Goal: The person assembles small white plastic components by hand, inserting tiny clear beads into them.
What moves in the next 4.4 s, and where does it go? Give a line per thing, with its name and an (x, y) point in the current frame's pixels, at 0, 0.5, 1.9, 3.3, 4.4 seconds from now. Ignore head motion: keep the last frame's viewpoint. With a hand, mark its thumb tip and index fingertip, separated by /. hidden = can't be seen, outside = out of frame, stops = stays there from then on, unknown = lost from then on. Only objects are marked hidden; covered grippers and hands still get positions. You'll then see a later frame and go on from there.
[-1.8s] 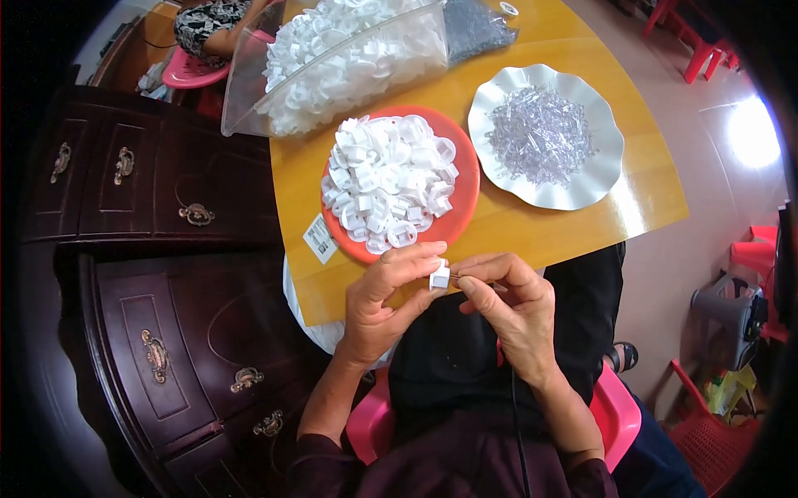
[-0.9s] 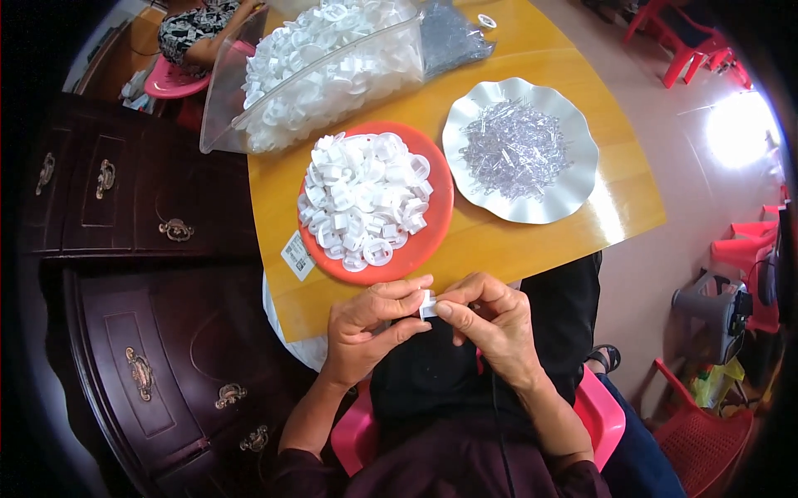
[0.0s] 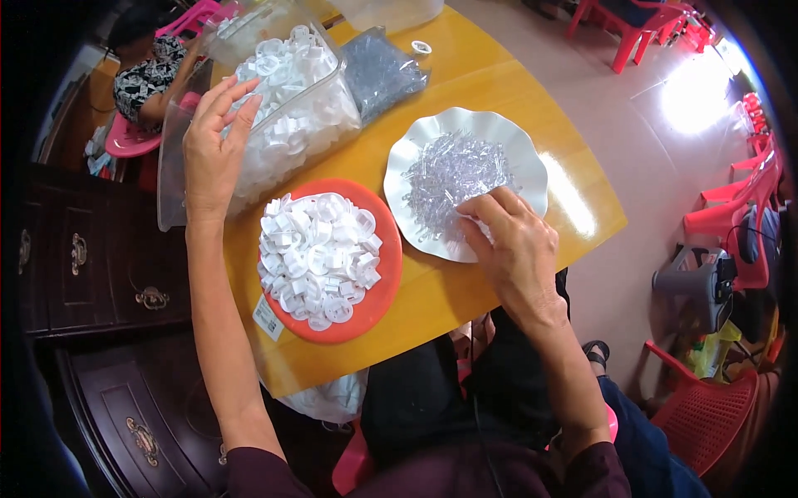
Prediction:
white plastic component: hidden hidden hidden (343, 322) (363, 337)
clear bead with wire leads: hidden (486, 201) (366, 350) (375, 343) (388, 347)
left hand: (254, 98)/(256, 80) (244, 111)/(245, 91) (354, 355)/(350, 349) (361, 335)/(322, 313) (357, 350)/(357, 313)
right hand: (466, 223)/(470, 214) (495, 196)/(497, 199) (374, 354)/(372, 346) (385, 347)/(386, 337) (399, 353)/(397, 345)

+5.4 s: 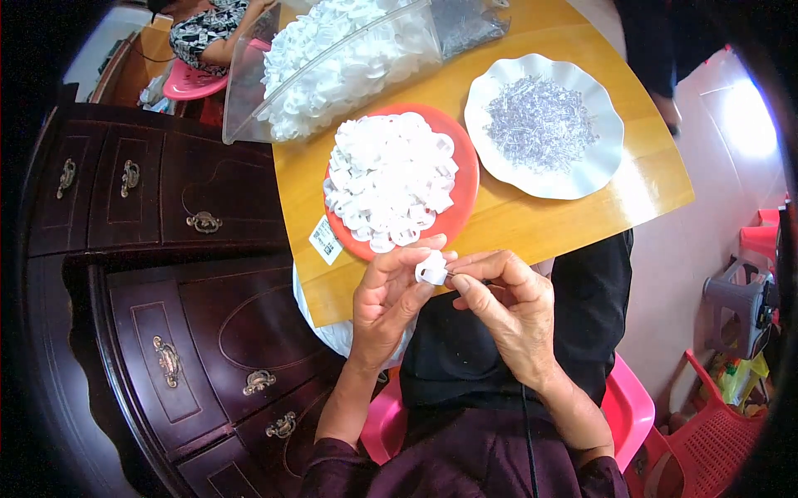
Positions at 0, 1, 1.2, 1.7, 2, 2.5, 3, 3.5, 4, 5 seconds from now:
white plastic component: (431, 269) (445, 283) (451, 285) (456, 288) (460, 294) (481, 244) hidden hidden hidden hidden
clear bead with wire leads: (450, 274) (458, 281) (463, 282) (469, 285) (472, 291) hidden hidden hidden hidden hidden
clear bead with wire leads: hidden hidden hidden hidden hidden hidden hidden hidden (563, 154) (547, 195)
left hand: (429, 290)/(424, 251) (445, 304)/(444, 270) (453, 309)/(444, 265) (454, 307)/(448, 277) (459, 315)/(455, 293) (471, 261)/(471, 228) (314, 29)/(293, 2) (308, 32)/(301, 14) (453, 190)/(464, 165) (529, 166)/(534, 136)
right hand: (457, 283)/(460, 276) (470, 285)/(468, 279) (471, 287)/(469, 281) (480, 285)/(477, 283) (479, 294)/(479, 294) (499, 244)/(497, 243) (579, 185)/(591, 152) (567, 163)/(569, 157) (575, 154)/(570, 155) (561, 189)/(560, 153)

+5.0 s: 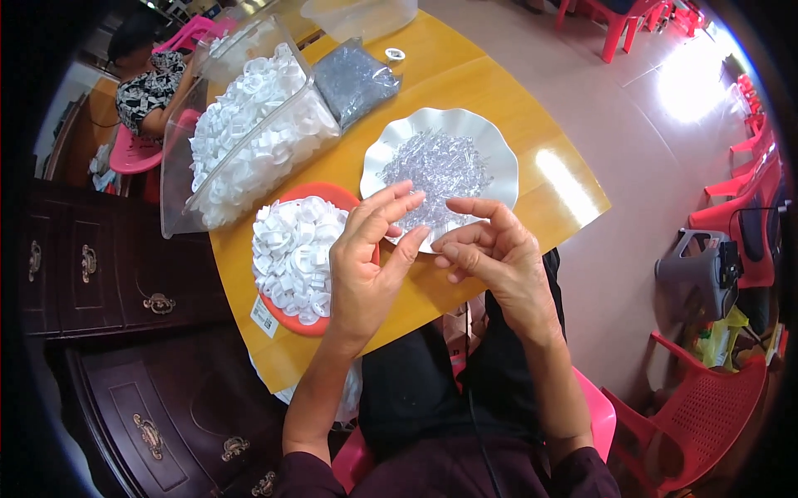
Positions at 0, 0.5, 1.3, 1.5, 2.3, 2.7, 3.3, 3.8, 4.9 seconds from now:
white plastic component: hidden hidden hidden hidden (365, 314) (368, 318) (374, 324) (379, 327) (235, 158)
clear bead with wire leads: (440, 250) (405, 304) (397, 305) (395, 305) (386, 325) (388, 323) (389, 326) (392, 326) hidden
left hand: (418, 229)/(418, 199) (399, 313)/(393, 307) (325, 268)/(309, 252) (328, 277)/(313, 263) (372, 333)/(348, 294) (375, 335)/(356, 301) (380, 339)/(366, 313) (384, 348)/(376, 314) (243, 174)/(224, 143)
right hand: (450, 244)/(449, 206) (410, 308)/(407, 291) unknown

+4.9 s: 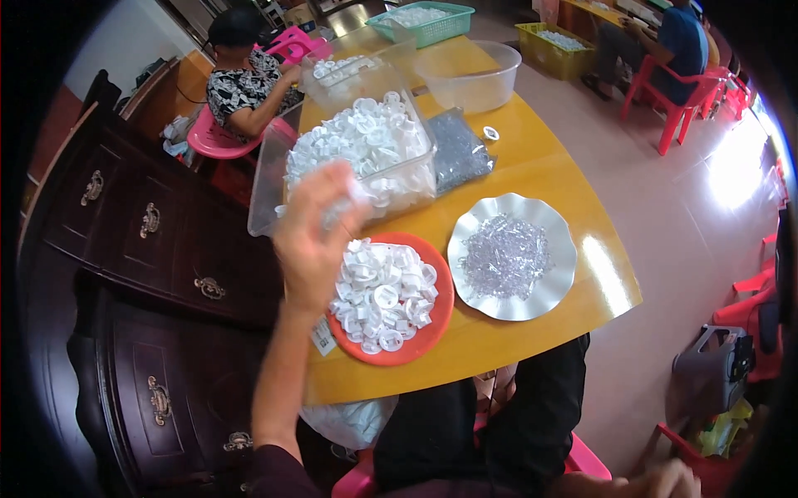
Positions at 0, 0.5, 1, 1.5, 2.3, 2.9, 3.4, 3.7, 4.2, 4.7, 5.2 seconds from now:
white plastic component: hidden hidden hidden hidden hidden hidden hidden hidden hidden (396, 249) (425, 342)
clear bead with wire leads: hidden hidden hidden (502, 260) (504, 272) (473, 337) (465, 346) (467, 351) (451, 352) (452, 354) (441, 355)
left hand: (360, 208)/(353, 176) (496, 288)/(508, 268) (506, 287)/(510, 281) (495, 262)/(497, 259) (494, 271)/(497, 266) (465, 336)/(465, 330) (400, 266)/(396, 244) (400, 260)/(398, 244) (404, 266)/(398, 255) (417, 246)/(404, 245) (418, 354)/(418, 354)

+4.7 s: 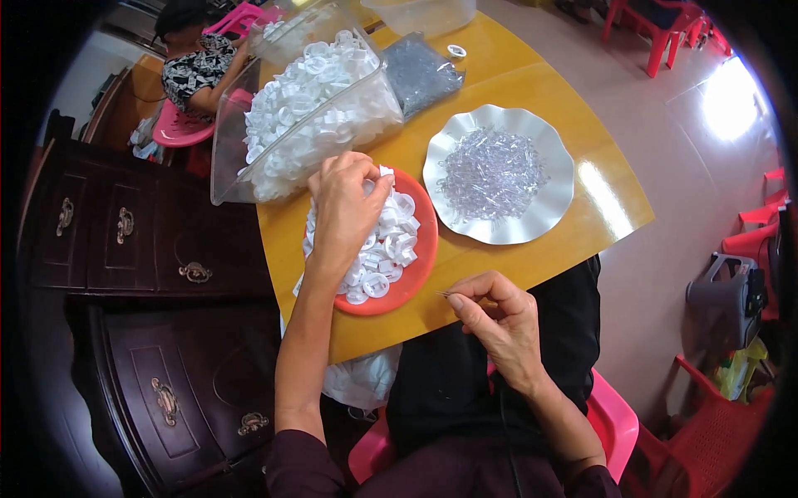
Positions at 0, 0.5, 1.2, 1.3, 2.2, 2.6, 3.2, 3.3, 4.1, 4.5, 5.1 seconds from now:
white plastic component: (370, 187) (412, 283) (417, 292) (416, 292) (428, 308) (430, 315) (449, 299) (440, 262) hidden hidden hidden
clear bead with wire leads: (446, 294) (432, 295) (434, 300) (433, 301) (441, 309) (443, 315) (458, 298) hidden hidden hidden hidden
clear bead with wire leads: hidden hidden hidden hidden hidden hidden hidden hidden hidden (459, 207) (481, 249)
left hand: (393, 180)/(378, 181) (406, 298)/(407, 298) (411, 310)/(410, 306) (410, 310)/(409, 306) (429, 326)/(420, 321) (431, 338)/(421, 301) (447, 320)/(441, 292) (431, 276)/(426, 248) (449, 212)/(453, 198) (453, 208)/(455, 200) (470, 255)/(468, 239)
right hand: (456, 300)/(459, 298) (441, 301)/(445, 295) (440, 305)/(446, 303) (441, 305)/(446, 303) (450, 313)/(452, 307) (454, 314)/(452, 309) (462, 301)/(460, 298) (468, 288)/(461, 282) (486, 278)/(480, 273) (477, 288)/(472, 281) (491, 271)/(482, 259)

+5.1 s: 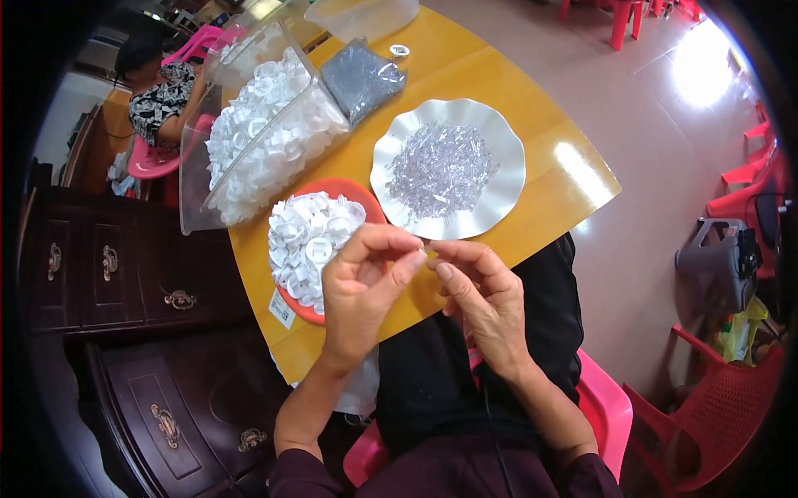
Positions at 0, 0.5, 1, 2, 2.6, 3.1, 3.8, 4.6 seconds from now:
white plastic component: hidden hidden hidden hidden (357, 297) (377, 305) (377, 307) (388, 311)
clear bead with wire leads: (425, 249) (408, 301) (392, 329) (396, 318) (401, 301) (395, 310) stops
left hand: (416, 256)/(410, 241) (402, 309)/(393, 292) (385, 332)/(380, 325) (333, 258)/(315, 237) (350, 310)/(344, 271) (366, 318)/(371, 281) (364, 316)/(374, 282) (382, 328)/(381, 289)
right hand: (442, 269)/(432, 258) (419, 302)/(408, 296) (398, 334)/(392, 332) (410, 317)/(406, 316) (410, 305)/(409, 301) (404, 314)/(407, 308) (404, 318)/(407, 309) (407, 320)/(410, 309)

